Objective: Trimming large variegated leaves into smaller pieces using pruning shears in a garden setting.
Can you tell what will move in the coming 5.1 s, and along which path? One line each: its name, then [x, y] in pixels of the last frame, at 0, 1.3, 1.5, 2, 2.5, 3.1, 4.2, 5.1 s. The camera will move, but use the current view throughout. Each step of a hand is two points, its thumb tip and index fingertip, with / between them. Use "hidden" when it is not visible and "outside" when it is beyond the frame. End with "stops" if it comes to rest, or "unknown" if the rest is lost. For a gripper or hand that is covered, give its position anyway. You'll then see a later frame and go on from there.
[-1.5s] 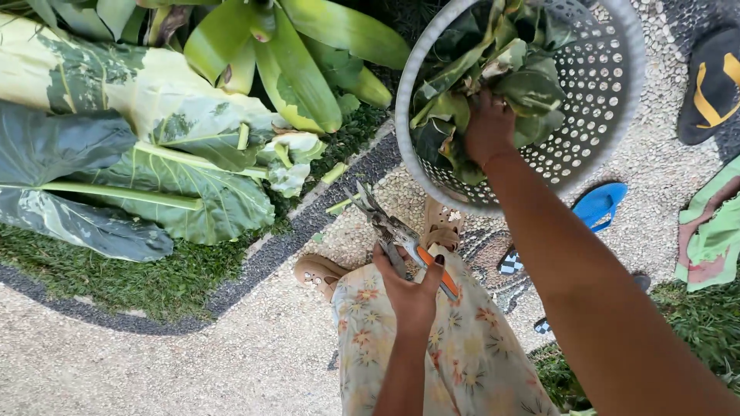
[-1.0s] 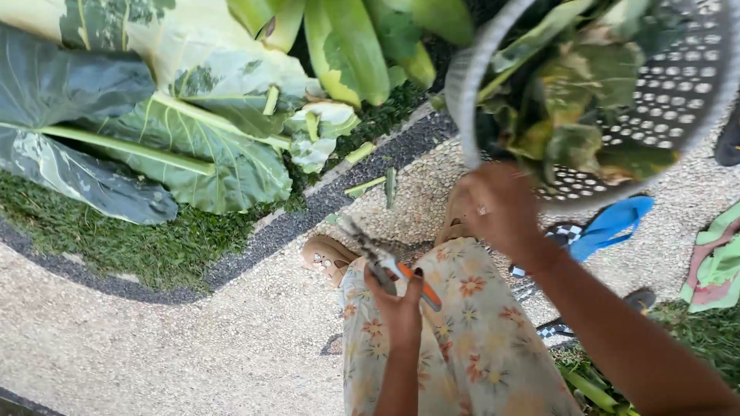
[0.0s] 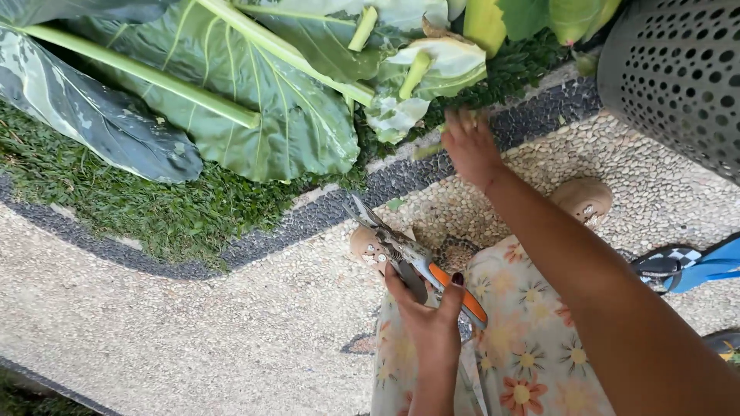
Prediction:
orange and grey pruning shears: [408, 251] [395, 249] [389, 242] [402, 236] [522, 237] [394, 239] [366, 251] [377, 219]
large green and cream variegated leaf: [254, 64] [254, 64] [254, 64] [254, 64] [254, 64] [254, 64] [282, 28] [236, 37]
bunch of short green stem pieces: [437, 147] [365, 64] [382, 50] [425, 80] outside hidden hidden outside
left hand: [455, 283]/[394, 256] [441, 271]/[383, 254] [435, 265]/[378, 251] [450, 264]/[395, 242] [567, 288]/[486, 244] [448, 264]/[388, 251] [414, 276]/[357, 261] [364, 275]/[342, 241]
right hand: [453, 141]/[452, 133] [372, 86]/[379, 52] [403, 55]/[395, 26] [426, 104]/[451, 58] outside [363, 128]/[355, 89] [572, 98]/[569, 47] [406, 235]/[379, 233]

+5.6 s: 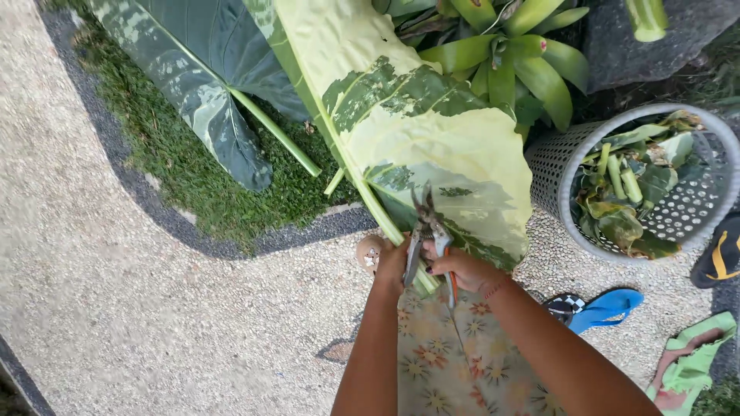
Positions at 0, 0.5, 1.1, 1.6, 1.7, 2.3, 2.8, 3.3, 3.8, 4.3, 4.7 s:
orange and grey pruning shears: [432, 231] [572, 307] outside outside outside outside outside outside outside outside outside
large green and cream variegated leaf: [393, 121] [371, 162] [374, 200] [623, 253] [583, 250] outside outside outside outside outside outside
left hand: [407, 239]/[409, 236] [361, 266]/[344, 257] outside outside/[402, 415] outside/[384, 409] outside outside outside outside outside outside
right hand: [435, 268]/[422, 249] [538, 324]/[545, 328] outside/[663, 394] outside outside outside outside outside outside outside outside

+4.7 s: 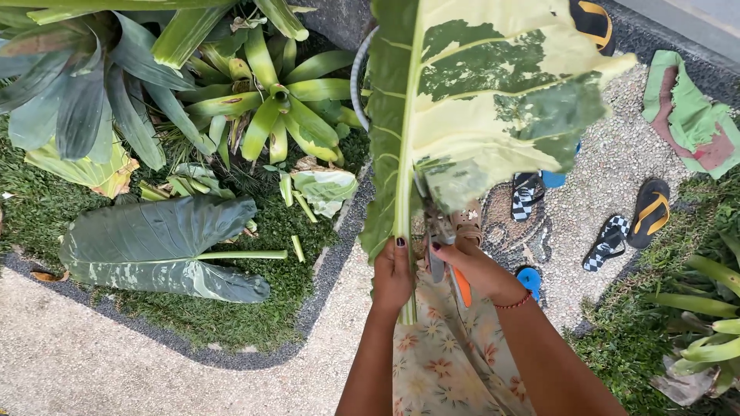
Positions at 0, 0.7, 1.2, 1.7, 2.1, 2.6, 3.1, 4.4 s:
orange and grey pruning shears: [437, 231] [432, 218] [442, 219] [445, 215] [450, 219] [450, 186] [450, 191] [431, 159]
large green and cream variegated leaf: [457, 98] [461, 91] [455, 81] [446, 85] [449, 98] [437, 109] [446, 93] [425, 95]
left hand: [401, 241]/[412, 257] [409, 239]/[421, 254] [406, 245]/[417, 260] [404, 241]/[412, 258] [413, 243]/[417, 258] [421, 243]/[423, 253] [413, 246]/[419, 259] [400, 222]/[394, 229]
right hand: [439, 247]/[441, 259] [428, 227]/[426, 230] [445, 231]/[442, 244] [441, 230]/[439, 239] [451, 231]/[436, 243] [449, 190]/[434, 203] [450, 192]/[436, 207] [428, 167]/[416, 171]

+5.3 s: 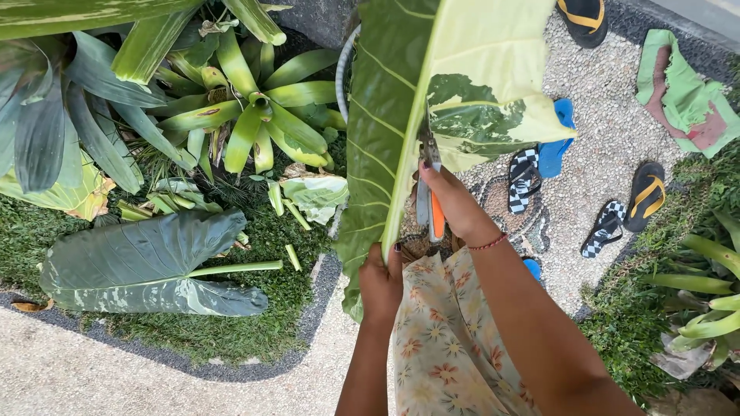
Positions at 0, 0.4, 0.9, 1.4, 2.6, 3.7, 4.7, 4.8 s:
orange and grey pruning shears: [429, 164] [429, 165] [431, 153] [451, 134] [445, 123] [473, 134] [480, 121] [477, 131]
large green and cream variegated leaf: [422, 98] [423, 99] [420, 99] [427, 106] [414, 114] [390, 147] [362, 157] [343, 159]
left hand: [396, 247]/[393, 255] [396, 249]/[393, 260] [397, 253]/[397, 263] [392, 265]/[393, 272] [373, 291]/[376, 295] [365, 278]/[353, 277] [376, 276]/[371, 275] [370, 277]/[367, 278]
right hand: [426, 167]/[412, 173] [427, 172]/[415, 184] [430, 164]/[414, 164] [456, 139]/[433, 145] [440, 124]/[430, 138] [461, 140]/[480, 160] [483, 95]/[470, 119] [478, 107]/[469, 129]

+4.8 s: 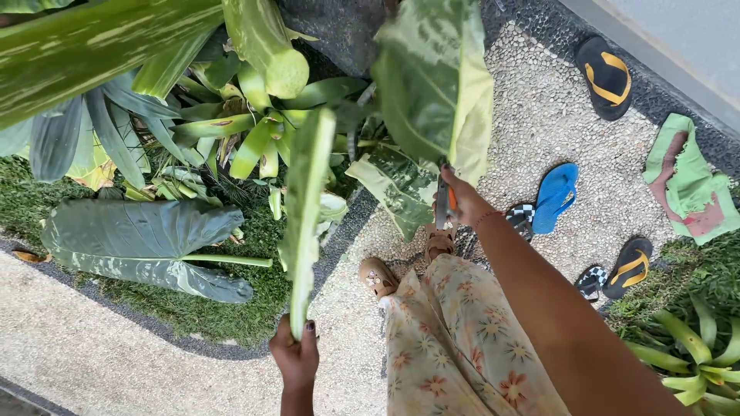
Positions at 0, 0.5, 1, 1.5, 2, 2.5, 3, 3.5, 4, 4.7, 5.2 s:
orange and grey pruning shears: [443, 191] [446, 184] [422, 167] [411, 181] [479, 210] [472, 252] [473, 245] [487, 252] [483, 252] [483, 233] [497, 240]
large green and cream variegated leaf: [308, 202] [340, 186] [283, 229] [255, 239] [371, 174] [434, 136] [424, 127] [445, 125] [434, 131] [403, 119] [410, 123]
left hand: [312, 321]/[309, 320] [329, 316]/[327, 315] [309, 334]/[314, 332] [283, 347]/[289, 338] [366, 300]/[349, 284] [421, 230]/[399, 219] [417, 218]/[397, 214] [419, 213]/[406, 210] [425, 224]/[405, 216] [421, 219]/[405, 210] [412, 227]/[410, 211]
right hand: [446, 169]/[437, 185] [442, 177]/[437, 194] [416, 139]/[415, 163] [404, 157]/[407, 176] [478, 215]/[463, 221] [468, 273]/[457, 241] [471, 263]/[462, 254] [485, 272]/[474, 251] [482, 268]/[478, 243] [499, 245]/[463, 252] [502, 256]/[482, 244]

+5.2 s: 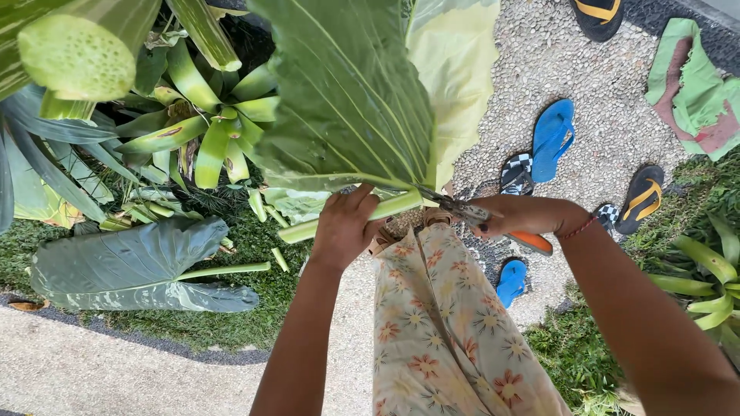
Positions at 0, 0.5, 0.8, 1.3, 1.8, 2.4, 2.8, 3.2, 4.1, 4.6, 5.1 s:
orange and grey pruning shears: [476, 215] [480, 210] [475, 220] [479, 213] [478, 211] [480, 207] [470, 205] [451, 213] [488, 176] [434, 175] [412, 235]
large green and cream variegated leaf: [353, 104] [339, 114] [332, 105] [354, 106] [363, 100] [377, 107] [373, 104] [395, 99] [300, 198] [278, 205] [326, 173]
left hand: [381, 220]/[374, 204] [372, 221]/[372, 201] [370, 220]/[373, 200] [364, 222]/[373, 207] [359, 217]/[371, 208] [359, 218]/[370, 208] [359, 215]/[370, 203] [365, 219]/[360, 203] [273, 209]/[275, 197] [241, 239]/[252, 224] [305, 208]/[304, 197]
right hand: [482, 234]/[463, 220] [485, 226]/[476, 223] [485, 239]/[467, 230] [473, 238]/[483, 226] [472, 237]/[482, 223] [475, 231]/[489, 218] [460, 229]/[479, 215] [446, 223]/[468, 232] [485, 165]/[474, 171] [441, 173]/[415, 181] [404, 253]/[389, 216]

